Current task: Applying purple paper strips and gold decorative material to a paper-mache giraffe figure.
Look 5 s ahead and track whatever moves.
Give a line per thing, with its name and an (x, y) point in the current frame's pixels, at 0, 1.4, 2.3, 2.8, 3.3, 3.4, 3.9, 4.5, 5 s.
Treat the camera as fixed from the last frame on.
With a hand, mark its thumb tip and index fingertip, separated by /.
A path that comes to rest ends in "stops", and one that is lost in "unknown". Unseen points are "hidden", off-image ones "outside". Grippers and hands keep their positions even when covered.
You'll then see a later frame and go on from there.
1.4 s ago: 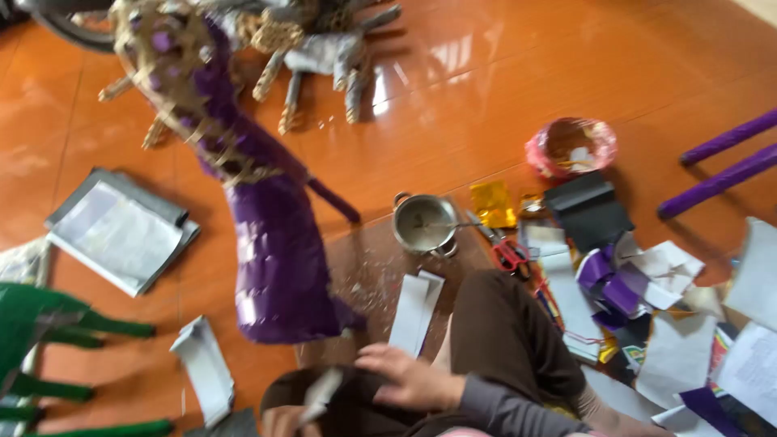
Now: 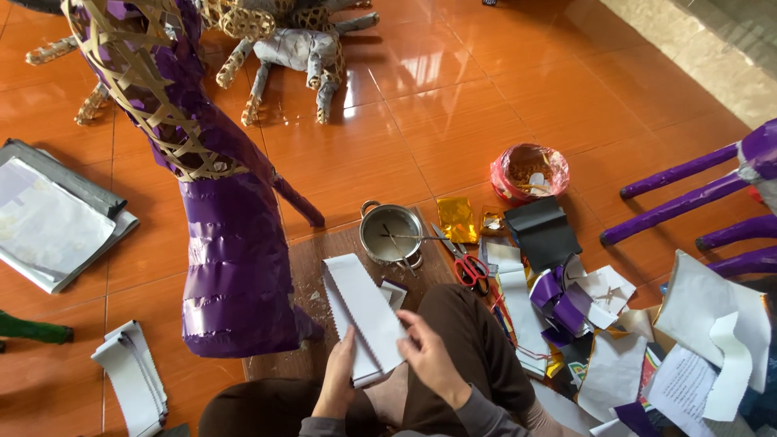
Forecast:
bundle of white-backed purple paper strips: (364, 318) (355, 293) (368, 298) (331, 354) (324, 354) (345, 329) (355, 322) (347, 313) (347, 313)
left hand: (351, 328)/(369, 332) (355, 310)/(368, 311) (367, 324)/(366, 313) (294, 411)/(300, 401) (319, 404)/(322, 399) (350, 367)/(361, 353) (372, 322)/(379, 314) (369, 315)/(374, 312) (361, 308)/(374, 311)
right hand: (396, 346)/(395, 314) (400, 320)/(403, 294) (393, 329)/(395, 325) (418, 327)/(402, 314) (391, 297)/(392, 290) (404, 292)/(404, 286) (395, 339)/(386, 331) (390, 343)/(380, 336) (386, 346)/(376, 337)

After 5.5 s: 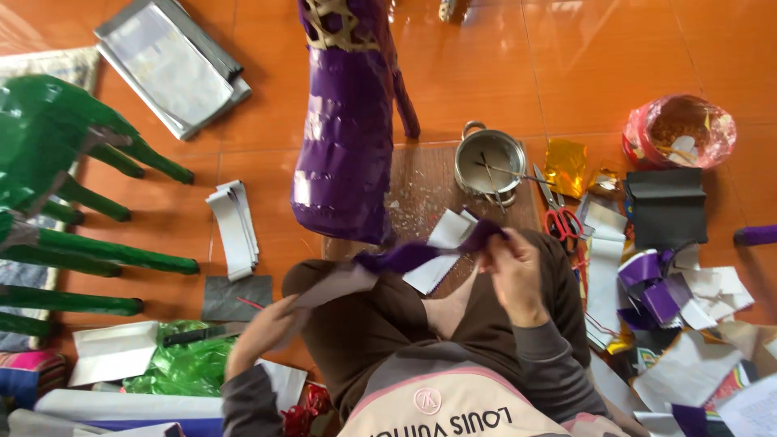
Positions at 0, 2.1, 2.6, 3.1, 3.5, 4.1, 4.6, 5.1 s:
bundle of white-backed purple paper strips: (334, 286) (280, 307) stops
purple paper strip with white back and zigzag edge: (425, 251) (351, 316) (385, 290) (400, 302) (441, 276) (441, 273) (437, 288) (444, 284)
right hand: (495, 238)/(485, 238) (489, 296)/(486, 293) (626, 259)/(611, 259) (489, 280)/(485, 276) (463, 227)/(464, 222) (461, 219)/(465, 191) (447, 231)/(443, 210) (464, 235)/(465, 233)

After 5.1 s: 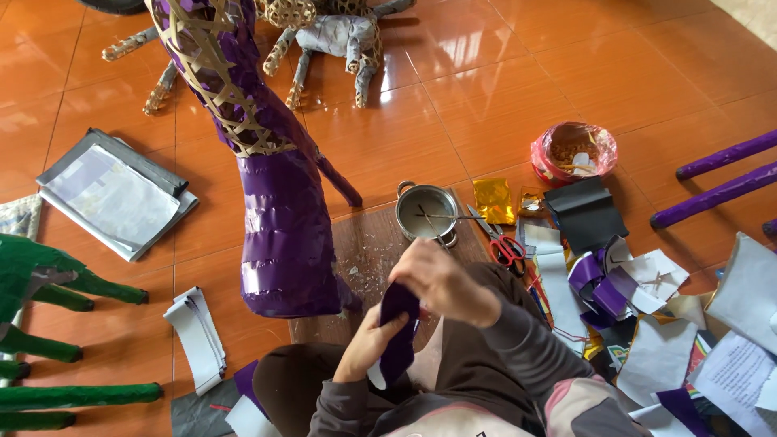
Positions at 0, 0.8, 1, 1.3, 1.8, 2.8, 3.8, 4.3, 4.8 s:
purple paper strip with white back and zigzag edge: (397, 330) (393, 270) (389, 279) (385, 279) (383, 287) (389, 328) (387, 309) (373, 321) (379, 331)
red-handled scissors: (500, 245) (500, 245) (500, 245) (500, 245) (500, 245) (485, 248) (500, 283) (460, 328) (440, 330)
left hand: (408, 316)/(416, 313) (371, 276)/(405, 274) (364, 275)/(404, 275) (363, 277)/(408, 281) (387, 283)/(405, 288) (387, 306)/(394, 300) (378, 273)/(400, 275) (367, 284)/(395, 274) (400, 312)/(408, 327)
right hand: (396, 279)/(396, 278) (410, 280)/(407, 274) (407, 317)/(402, 311) (402, 326)/(396, 318) (429, 310)/(422, 302) (493, 265)/(493, 242) (503, 300)/(487, 288) (487, 346)/(449, 340) (457, 331)/(436, 347)

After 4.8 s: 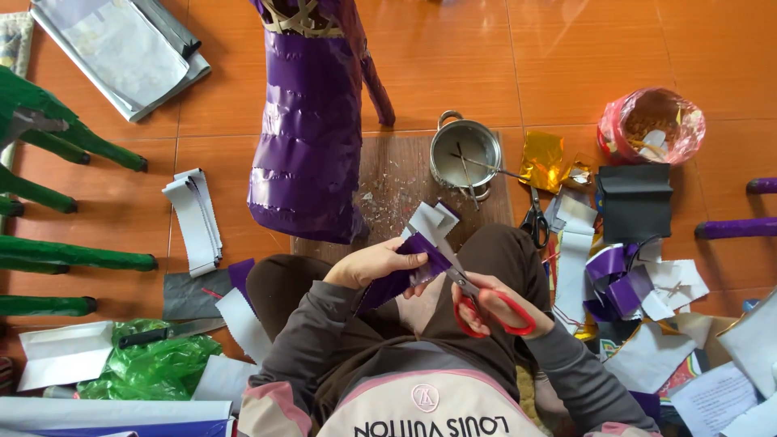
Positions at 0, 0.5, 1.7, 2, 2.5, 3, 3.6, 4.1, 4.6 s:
purple paper strip with white back and zigzag edge: (401, 269) (397, 275) (439, 266) (450, 232) (426, 221) (410, 231) (423, 250) (421, 245) (394, 270)
red-handled scissors: (467, 286) (462, 288) (513, 217) (499, 259) (439, 295) (488, 283) (482, 277) (478, 303) (543, 223)
left hand: (428, 256)/(431, 273) (422, 256)/(433, 269) (412, 280)/(421, 282) (414, 253)/(436, 258) (425, 221)/(432, 227) (402, 204)/(429, 220) (429, 244)/(425, 260) (405, 216)/(425, 229) (391, 257)/(411, 261)
right hand: (490, 294)/(456, 301) (459, 299)/(456, 303) (482, 244)/(494, 218) (482, 246)/(492, 229) (439, 302)/(435, 283) (499, 306)/(466, 295) (499, 285)/(465, 292) (453, 308)/(460, 294) (543, 230)/(545, 222)

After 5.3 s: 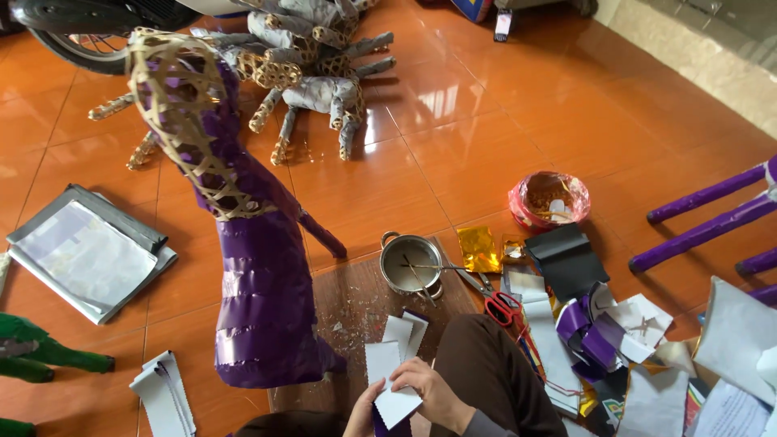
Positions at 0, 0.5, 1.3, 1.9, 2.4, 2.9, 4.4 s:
purple paper strip with white back and zigzag edge: (391, 384) (384, 378) (397, 394) (415, 339) (424, 338) (418, 343) (418, 343)
short white-backed paper piece: hidden hidden hidden hidden hidden (376, 385) (373, 361)
thin wooden glue stick: (418, 279) (418, 279) (418, 279) (418, 279) (418, 279) (420, 280) (383, 366)
left hand: (378, 377)/(396, 378) (361, 367)/(393, 360) (399, 402)/(401, 396) (400, 352)/(399, 338) (409, 339)/(414, 330) (365, 382)/(366, 373) (372, 373)/(372, 368)
right hand: (397, 397)/(393, 389) (407, 399)/(392, 388) (407, 378)/(404, 371) (447, 324)/(448, 313) (440, 313)/(439, 308) (425, 306)/(423, 291) (409, 378)/(404, 370)

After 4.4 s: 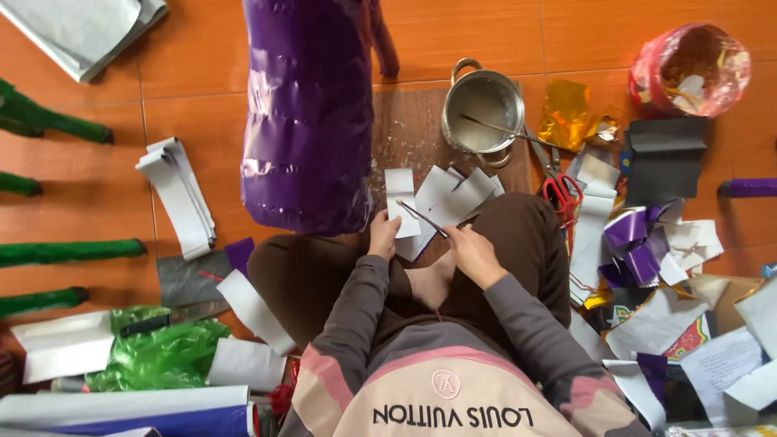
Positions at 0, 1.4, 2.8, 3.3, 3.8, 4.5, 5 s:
short white-backed paper piece: (402, 202) (399, 204) (416, 192) (417, 179) (426, 180) (428, 157) (443, 155)
thin wooden glue stick: (422, 218) (422, 204) (475, 152) (456, 193) (474, 234) (511, 143) hidden
left hand: (398, 213)/(398, 207) (398, 220)/(398, 211) (417, 190)/(416, 178) (407, 172)/(412, 168) (401, 161)/(418, 157) (409, 155)/(427, 142) (414, 156)/(435, 142)
right hand: (448, 236)/(443, 226) (451, 219)/(443, 209) (488, 174)/(486, 174) (484, 212)/(474, 205) (491, 244)/(487, 236) (505, 169)/(512, 129) (474, 204)/(461, 187)

